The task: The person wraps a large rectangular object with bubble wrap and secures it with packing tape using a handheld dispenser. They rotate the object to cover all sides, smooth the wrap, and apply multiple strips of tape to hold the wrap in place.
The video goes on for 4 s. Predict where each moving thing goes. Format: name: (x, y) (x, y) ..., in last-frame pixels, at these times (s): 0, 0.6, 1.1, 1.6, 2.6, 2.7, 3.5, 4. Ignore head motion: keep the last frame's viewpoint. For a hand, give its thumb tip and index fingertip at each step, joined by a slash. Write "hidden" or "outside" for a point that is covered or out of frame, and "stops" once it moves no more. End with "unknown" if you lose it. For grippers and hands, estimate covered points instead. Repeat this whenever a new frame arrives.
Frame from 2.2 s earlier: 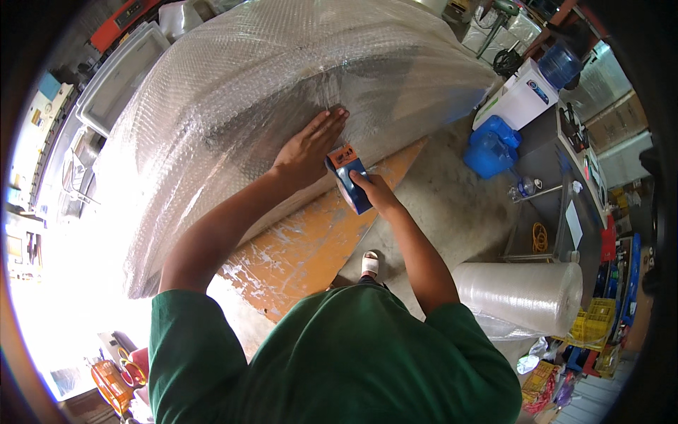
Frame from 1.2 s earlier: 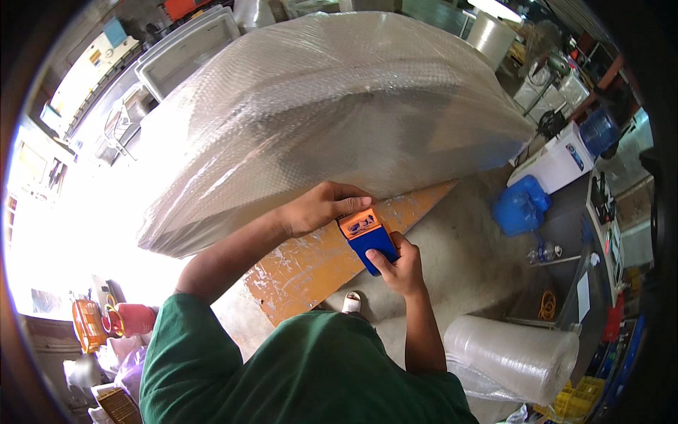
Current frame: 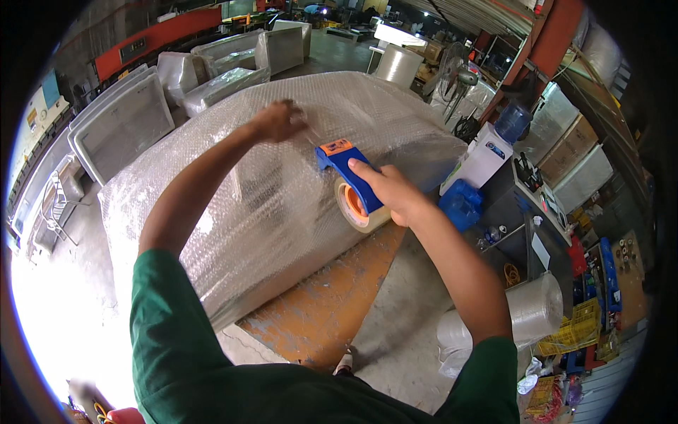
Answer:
blue and orange tape dispenser: (353, 183) (355, 181) (354, 185) (363, 186) (364, 197) (365, 198) (352, 218) (358, 260)
left hand: (304, 131)/(301, 104) (284, 162)/(291, 136) (288, 149)/(285, 134) (302, 152)/(300, 137) (327, 187)/(318, 175) (327, 183)/(317, 175) (327, 173)/(321, 165) (323, 225)/(342, 202)
right hand: (356, 161)/(355, 184) (352, 158)/(349, 181) (355, 165)/(349, 185) (365, 167)/(359, 188) (365, 175)/(361, 197) (367, 175)/(363, 197) (360, 210)/(354, 230) (350, 249)/(355, 249)

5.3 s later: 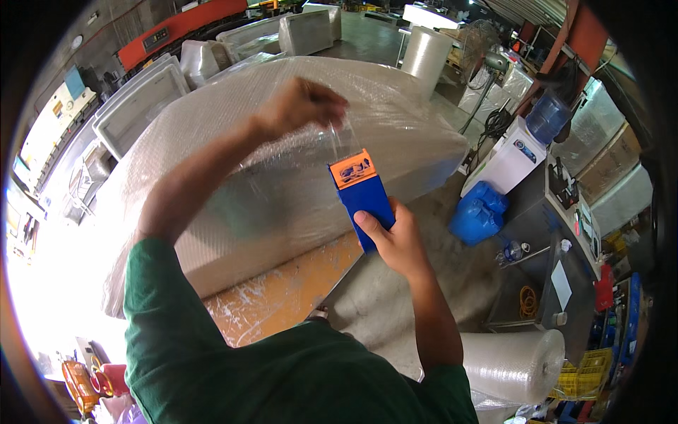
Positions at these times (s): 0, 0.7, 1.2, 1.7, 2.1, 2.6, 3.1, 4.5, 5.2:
blue and orange tape dispenser: (362, 198) (339, 143) (350, 149) (361, 155) (361, 171) (369, 205) (343, 202) (351, 259) (353, 396)
left hand: (335, 109)/(339, 104) (300, 75)/(303, 48) (322, 99)/(315, 82) (321, 162)/(310, 127) (320, 143)/(315, 130) (321, 123)/(308, 95) (319, 127)/(311, 120) (321, 220)/(334, 195) (141, 296)/(128, 283)
right hand: (356, 217)/(366, 211) (339, 131)/(340, 157) (349, 133)/(348, 156) (357, 134)/(357, 156) (359, 152)/(357, 173) (376, 195)/(367, 211) (346, 196)/(342, 216) (345, 263)/(358, 253) (351, 392)/(347, 396)

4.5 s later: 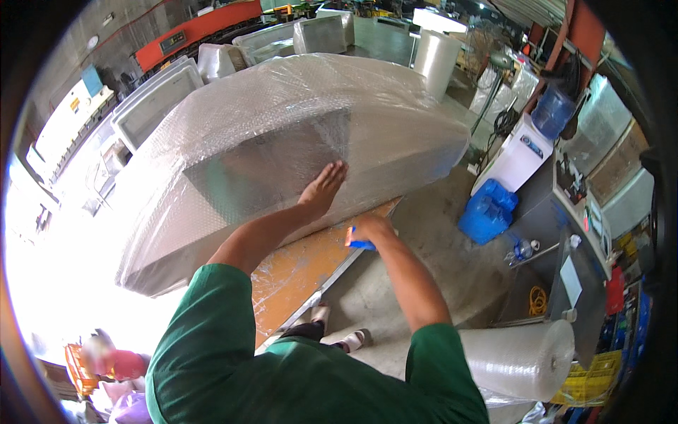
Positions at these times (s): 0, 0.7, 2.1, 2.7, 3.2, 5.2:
blue and orange tape dispenser: (361, 238) (355, 383) (279, 313) (258, 304) hidden (149, 342)
large bubble-wrapped object: (286, 159) (286, 159) (147, 197) (151, 199) (156, 193) (155, 208)
left hand: (333, 198)/(346, 174) (154, 254)/(143, 241) (126, 248)/(132, 255) (122, 235)/(136, 238) (129, 201)/(140, 204) (144, 250)/(145, 247)
right hand: (355, 241)/(369, 233) (353, 378)/(348, 382) (270, 313)/(281, 323) (254, 307)/(260, 313) (150, 318)/(156, 316) (145, 342)/(153, 338)

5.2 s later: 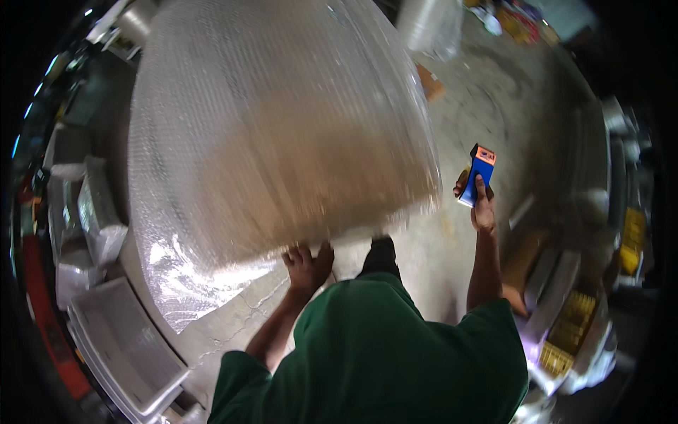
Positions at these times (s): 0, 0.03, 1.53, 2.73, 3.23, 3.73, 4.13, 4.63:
blue and orange tape dispenser: (477, 176) (482, 189) (364, 239) (375, 272) (337, 247) (336, 242) (346, 243) (316, 281)
large bubble-wrapped object: (275, 143) (276, 145) (282, 131) (277, 133) (268, 156) (270, 153) (266, 155) (254, 157)
left hand: (326, 253)/(323, 240) (326, 249)/(324, 237) (326, 273)/(325, 239) (357, 239)/(362, 221) (258, 249)/(268, 240) (262, 242)/(270, 231) (237, 260)/(243, 244) (236, 256)/(244, 247)
right hand: (480, 175)/(466, 179) (482, 188)/(468, 190) (365, 242)/(366, 233) (372, 271)/(374, 277) (338, 252)/(336, 250) (335, 240)/(336, 248) (341, 237)/(348, 248) (311, 278)/(320, 283)

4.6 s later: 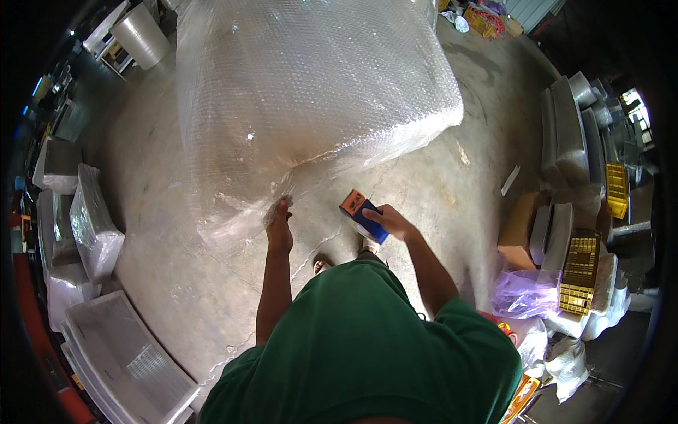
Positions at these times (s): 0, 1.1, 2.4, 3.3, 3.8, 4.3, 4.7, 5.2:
blue and orange tape dispenser: (364, 216) (342, 215) (349, 96) (345, 95) (344, 92) (359, 97) (357, 173) (336, 188)
large bubble-wrapped object: (307, 101) (307, 105) (333, 89) (336, 87) (320, 97) (298, 91) (311, 104) (298, 112)
left hand: (282, 201)/(286, 196) (283, 195)/(284, 190) (308, 215)/(309, 198) (327, 200)/(328, 184) (333, 172)/(341, 170) (347, 159)/(347, 169) (337, 165)/(355, 158) (351, 178)/(373, 174)
right hand: (362, 210)/(367, 222) (345, 192)/(336, 203) (343, 115)/(360, 97) (339, 114)/(356, 92) (343, 112)/(355, 90) (357, 118)/(367, 94) (360, 190)/(368, 153) (320, 205)/(348, 186)

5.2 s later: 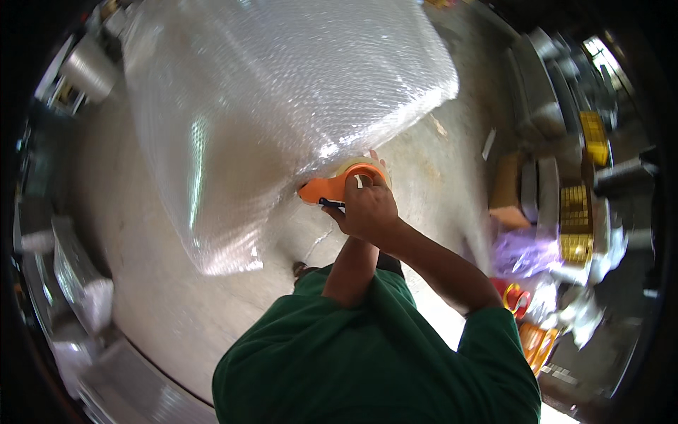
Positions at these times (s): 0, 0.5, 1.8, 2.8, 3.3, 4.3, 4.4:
blue and orange tape dispenser: (341, 185) (410, 150) (372, 219) (398, 145) (408, 145) (345, 219) (350, 208)
large bubble-wrapped object: (281, 106) (288, 87) (304, 82) stops
left hand: (345, 170)/(365, 162) (353, 156)/(366, 151) (338, 208)/(343, 200) (284, 182)/(258, 181) (361, 164)/(372, 134) (302, 212)/(304, 211) (288, 212)/(289, 211)
right hand: (326, 208)/(353, 181) (392, 165)/(424, 148) (372, 239)/(383, 214) (384, 165)/(414, 147) (402, 141)/(414, 142) (348, 239)/(363, 195) (349, 231)/(367, 188)

